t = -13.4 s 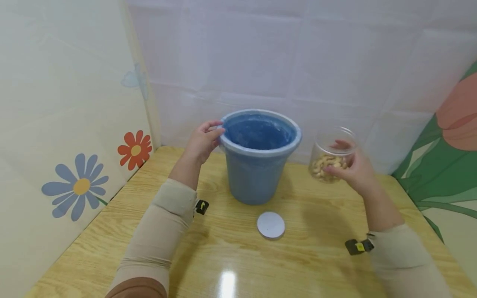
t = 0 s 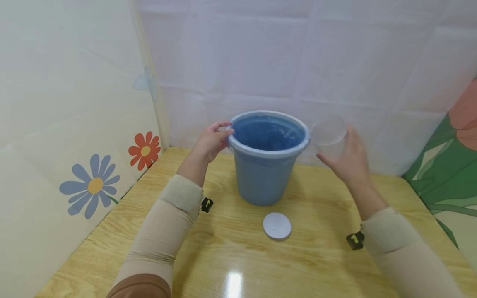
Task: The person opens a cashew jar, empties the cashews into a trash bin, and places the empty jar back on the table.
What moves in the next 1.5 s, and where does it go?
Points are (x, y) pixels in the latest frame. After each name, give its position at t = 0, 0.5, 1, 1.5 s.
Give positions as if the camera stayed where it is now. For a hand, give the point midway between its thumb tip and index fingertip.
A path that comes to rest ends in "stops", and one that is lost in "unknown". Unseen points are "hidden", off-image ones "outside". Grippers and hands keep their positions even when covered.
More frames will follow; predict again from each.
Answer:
clear plastic jar: (329, 139) (332, 162) (321, 178) (316, 188)
right hand: (323, 138) (322, 164) (313, 180) (308, 187)

